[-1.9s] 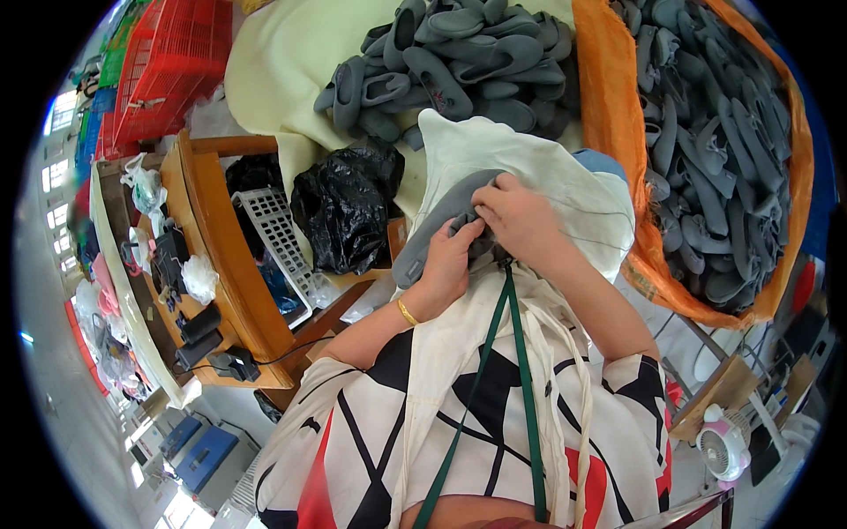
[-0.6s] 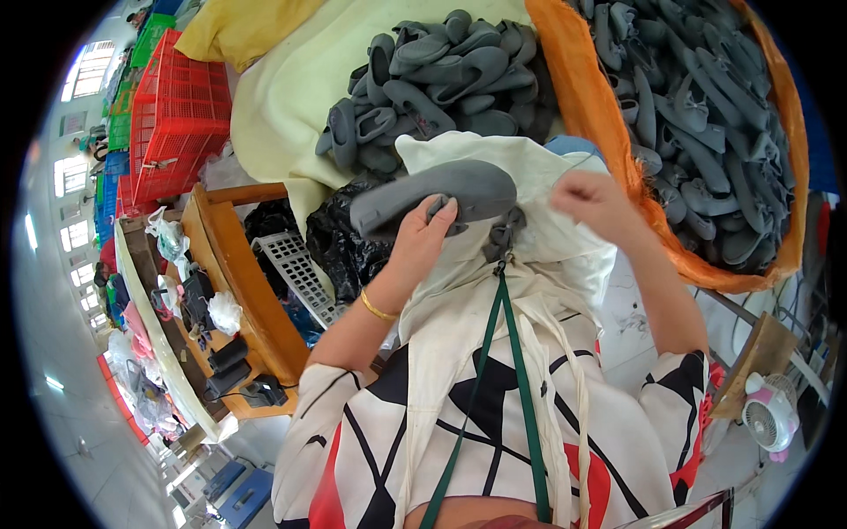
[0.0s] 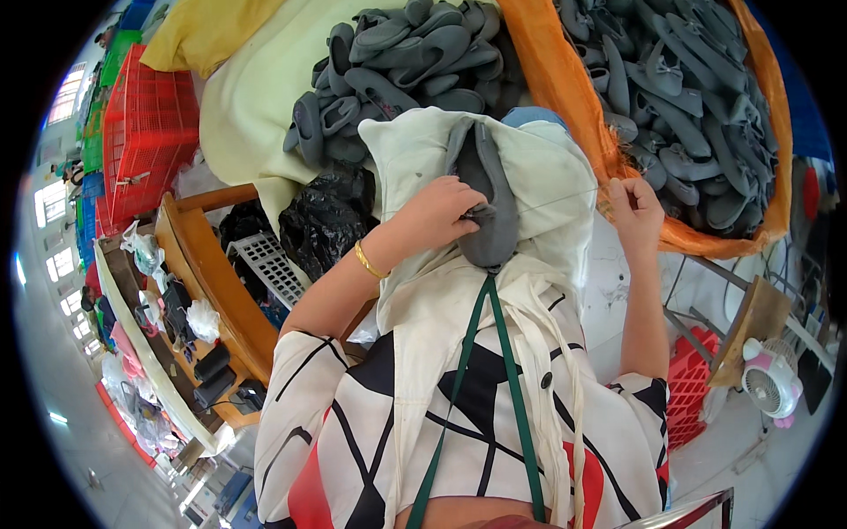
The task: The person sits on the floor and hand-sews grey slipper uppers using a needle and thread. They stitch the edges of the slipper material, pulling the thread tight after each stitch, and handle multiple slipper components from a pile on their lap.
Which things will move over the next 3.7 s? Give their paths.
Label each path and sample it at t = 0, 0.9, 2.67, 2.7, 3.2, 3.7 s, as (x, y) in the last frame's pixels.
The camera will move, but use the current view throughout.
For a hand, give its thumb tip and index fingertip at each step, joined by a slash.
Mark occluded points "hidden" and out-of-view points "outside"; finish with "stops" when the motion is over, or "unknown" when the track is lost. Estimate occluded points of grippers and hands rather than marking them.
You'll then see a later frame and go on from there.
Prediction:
grey slipper with bow: (482, 193) (473, 197) (466, 189) stops
sewing needle with thread: (613, 183) (549, 208) (482, 234) stops
left hand: (475, 225)/(483, 204) (464, 233)/(464, 227) (470, 235)/(472, 231) (470, 236)/(472, 232) (477, 238)/(477, 231) (479, 242)/(480, 236)
right hand: (614, 181)/(618, 193) (552, 219)/(548, 210) (487, 238)/(485, 243) (487, 238)/(485, 243) (486, 235)/(487, 229) (485, 228)/(485, 214)

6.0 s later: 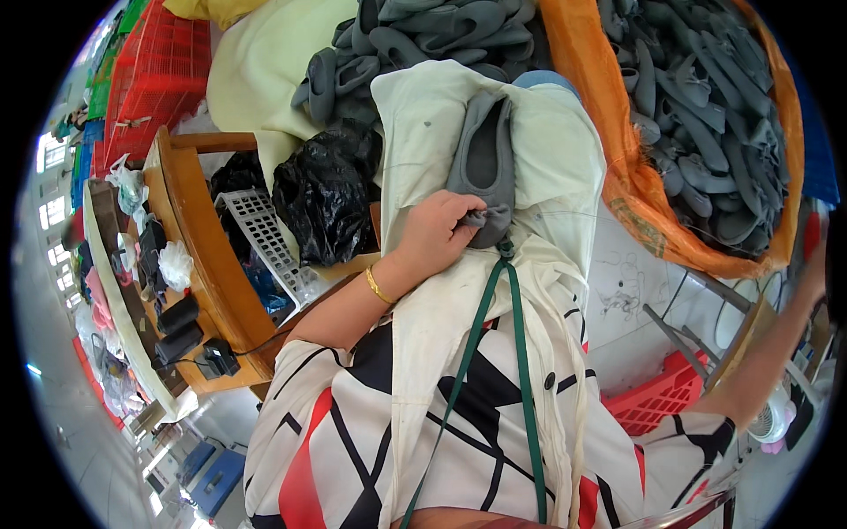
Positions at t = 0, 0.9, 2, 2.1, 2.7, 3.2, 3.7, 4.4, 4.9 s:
sewing needle with thread: hidden (493, 213) (478, 200) (474, 199) (479, 134) (609, 82) (731, 58) (488, 217) (487, 218)
right hand: (818, 201)/(818, 195) (508, 215)/(502, 210) (487, 204)/(489, 198) (480, 201)/(481, 194) (479, 135)/(482, 152) unknown

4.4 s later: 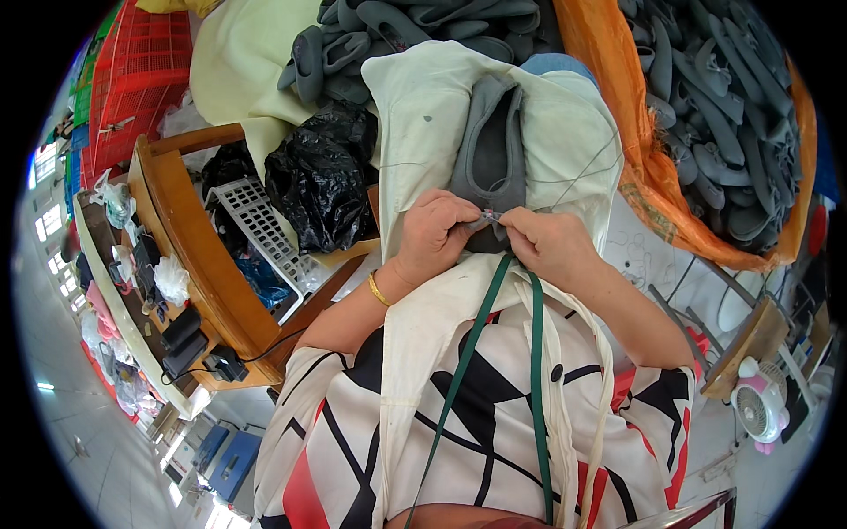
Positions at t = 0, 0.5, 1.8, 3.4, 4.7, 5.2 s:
grey slipper with bow: (490, 161) (489, 161) (487, 155) (484, 166) (485, 167) (427, 124)
sewing needle with thread: (496, 220) (494, 219) (477, 206) (691, 20) (495, 134) (638, 109)
left hand: (480, 223)/(476, 217) (478, 223)/(475, 217) (471, 234)/(479, 217) (470, 228)/(479, 215) (476, 232)/(448, 214) (351, 149)/(358, 120)
right hand: (512, 231)/(511, 225) (509, 232)/(508, 226) (487, 202)/(492, 201) (715, 44)/(704, 39) (495, 154)/(512, 160) (638, 116)/(640, 112)

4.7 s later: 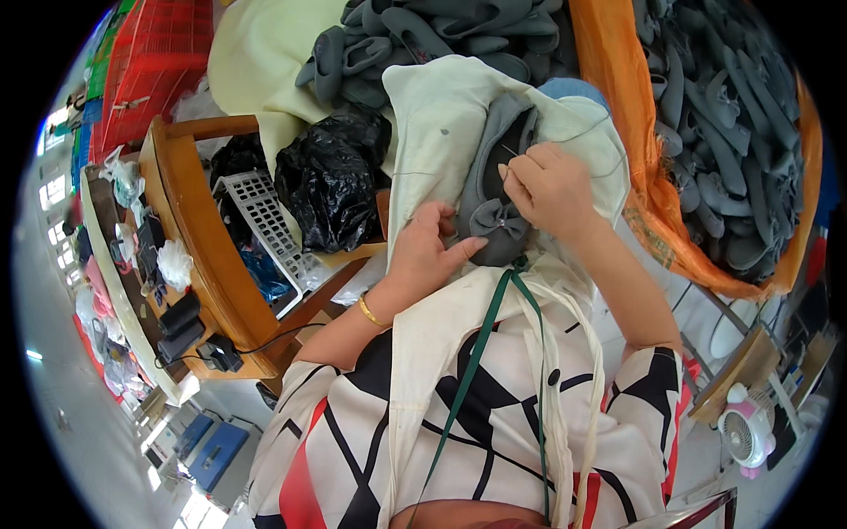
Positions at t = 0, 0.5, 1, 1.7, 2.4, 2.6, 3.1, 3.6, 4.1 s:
grey slipper with bow: (495, 183) (445, 137) (454, 164) (447, 162) (454, 164) (459, 163) (467, 171) stops
sewing needle with thread: (508, 152) (645, 139) (633, 172) (456, 142) (500, 132) (511, 91) (507, 178) (578, 219) (563, 147)
left hand: (482, 245)/(455, 225) (369, 154)/(379, 127) (418, 73)/(406, 65) (438, 151)/(426, 136) (436, 115)/(427, 128) (438, 113)/(429, 122) (442, 112)/(430, 116) (461, 130)/(449, 117) (464, 114)/(432, 117)
right hand: (506, 171)/(522, 179) (646, 146)/(648, 142) (639, 179)/(647, 179) (465, 150)/(459, 131) (505, 136)/(525, 137) (530, 66)/(522, 92) (564, 124)/(559, 164) (589, 220)/(589, 216) (569, 154)/(562, 150)

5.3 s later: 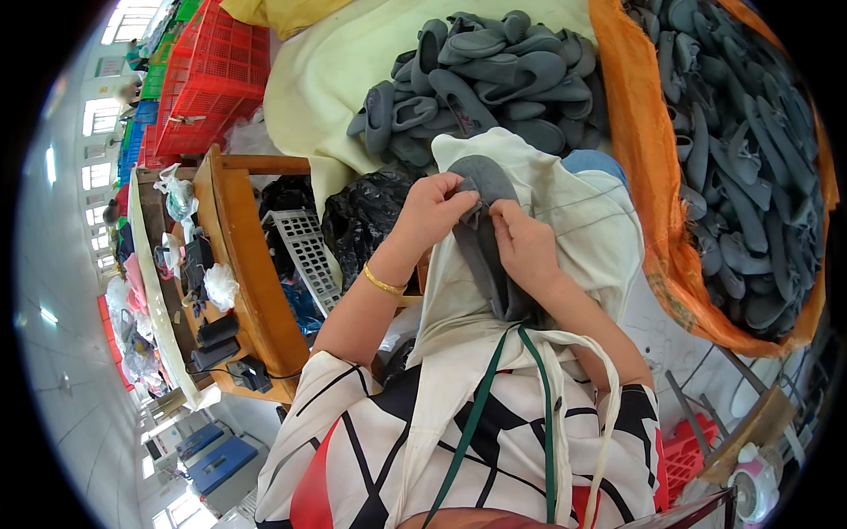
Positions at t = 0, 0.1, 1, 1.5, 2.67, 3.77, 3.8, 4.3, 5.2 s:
grey slipper with bow: (487, 238) (485, 237) (487, 239) (483, 236) (548, 246) (485, 276) (476, 282) stops
sewing needle with thread: (490, 209) (488, 208) (489, 203) (482, 187) (741, 234) (775, 383) (769, 354) (529, 257) (527, 281)
left hand: (473, 196)/(471, 201) (473, 195)/(473, 199) (474, 191)/(480, 193) (476, 191)/(480, 192) (497, 196)/(492, 204) (488, 231)/(470, 213) (487, 232)/(466, 212) (484, 228)/(466, 222) (485, 250)/(502, 228)
right hand: (496, 217)/(497, 213) (494, 214)/(495, 211) (500, 214)/(498, 209) (486, 192)/(491, 183) (749, 240)/(739, 235) (784, 374)/(783, 371) (779, 364)/(780, 360) (534, 265)/(539, 250) (531, 290)/(545, 292)

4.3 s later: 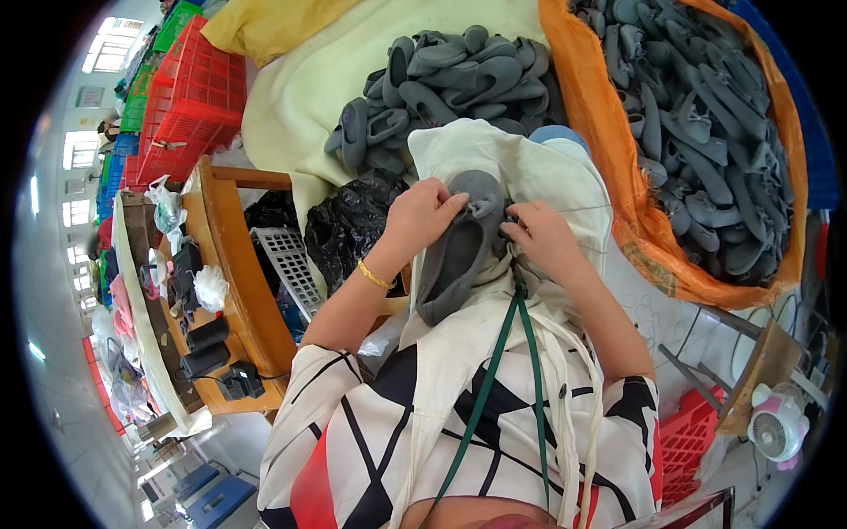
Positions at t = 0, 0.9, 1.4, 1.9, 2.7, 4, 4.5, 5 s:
grey slipper with bow: (459, 247) (459, 246) (458, 249) (461, 258) (484, 280) (478, 277) (482, 275) (483, 272)
sewing needle with thread: (504, 222) (506, 242) (490, 184) (512, 217) (537, 272) (505, 241) (678, 261) (754, 348)
left hand: (460, 202)/(443, 199) (463, 220)/(476, 196) (471, 223)/(478, 197) (473, 222)/(485, 210) (522, 252)/(505, 257) (501, 244)/(499, 247) (491, 240)/(493, 245) (498, 239)/(485, 243)
right hand: (509, 227)/(513, 215) (510, 248)/(524, 249) (510, 161)/(502, 176) (518, 201)/(511, 226) (547, 267)/(552, 272) (512, 243)/(512, 238) (692, 253)/(694, 256) (757, 348)/(751, 345)

